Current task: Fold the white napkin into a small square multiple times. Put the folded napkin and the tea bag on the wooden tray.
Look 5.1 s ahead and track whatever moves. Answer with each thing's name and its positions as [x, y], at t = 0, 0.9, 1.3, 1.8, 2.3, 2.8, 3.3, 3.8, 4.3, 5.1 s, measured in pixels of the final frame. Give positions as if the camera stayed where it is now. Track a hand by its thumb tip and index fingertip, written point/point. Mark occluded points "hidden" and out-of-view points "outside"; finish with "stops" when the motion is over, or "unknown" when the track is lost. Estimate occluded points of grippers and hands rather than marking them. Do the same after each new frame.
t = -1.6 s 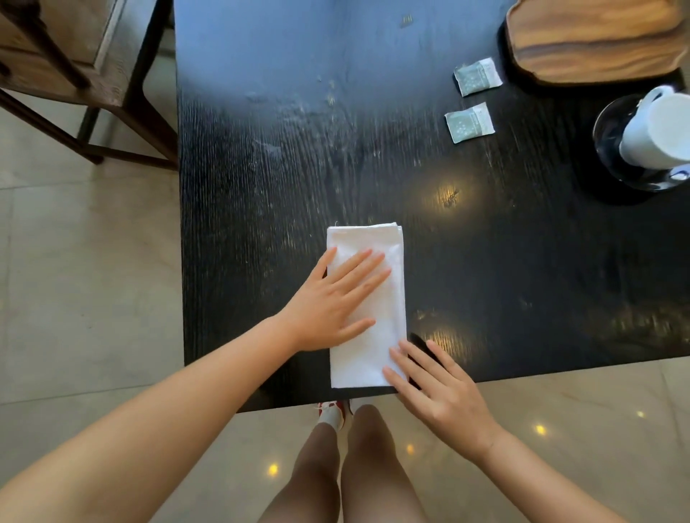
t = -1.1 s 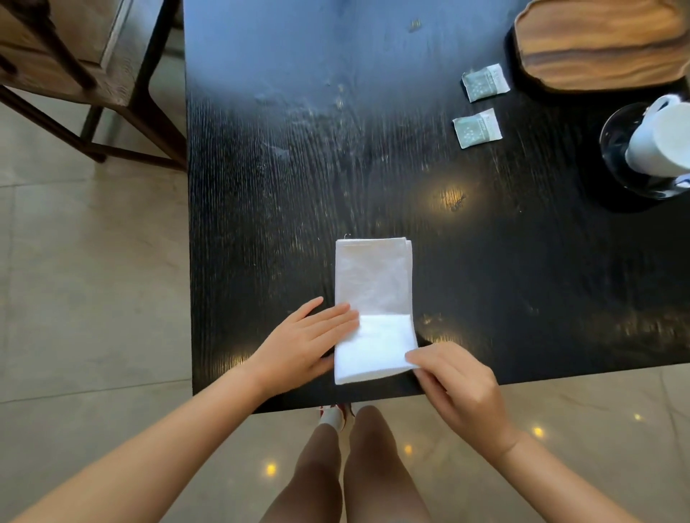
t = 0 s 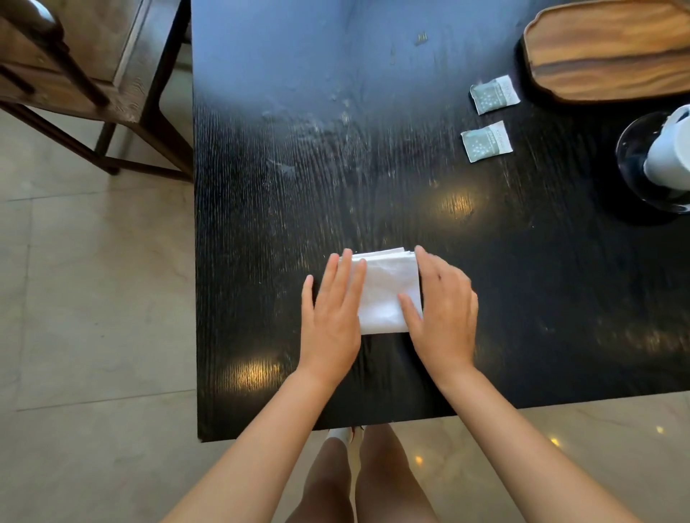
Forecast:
white cloth napkin: [385, 292] [374, 330] [371, 333] [382, 339] [405, 341] [604, 363] outside outside [654, 25] [614, 43]
left hand: [342, 307]/[354, 259] [369, 343]/[360, 296] [341, 327]/[340, 314] [350, 341]/[351, 333] [358, 332]/[358, 323] [527, 338]/[517, 335] outside outside [605, 25]/[608, 20] [574, 43]/[561, 13]
right hand: [405, 294]/[421, 253] [381, 337]/[388, 294] [385, 339]/[390, 296] [412, 333]/[445, 302] [446, 341]/[442, 327] [660, 364]/[670, 357] outside outside [687, 27]/[682, 18] [645, 34]/[646, 26]

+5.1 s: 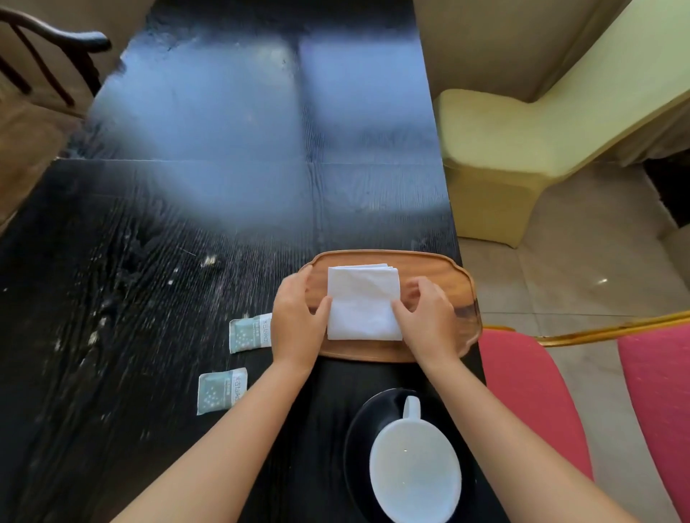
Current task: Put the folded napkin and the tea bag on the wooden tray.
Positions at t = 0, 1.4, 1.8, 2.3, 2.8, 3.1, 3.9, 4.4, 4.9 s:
green and white tea bag: [251, 333] [244, 334] [239, 342] [149, 442] outside outside [441, 368] [441, 305] [433, 305]
green and white tea bag: [221, 390] [226, 390] [217, 397] [138, 408] [89, 515] outside [441, 371] [441, 306] [433, 308]
left hand: [326, 297]/[313, 269] [218, 385]/[213, 365] [213, 394]/[202, 386] [124, 404]/[146, 399] [85, 516]/[88, 484] outside/[106, 513] [411, 361]/[426, 360] [424, 298]/[425, 300] [422, 303]/[416, 305]
right hand: [397, 297]/[404, 287] [260, 337]/[261, 325] [261, 338]/[254, 329] [169, 422]/[152, 421] [121, 501]/[100, 500] [155, 518]/outside [459, 372]/[462, 366] [451, 305]/[451, 303] [450, 302]/[446, 300]

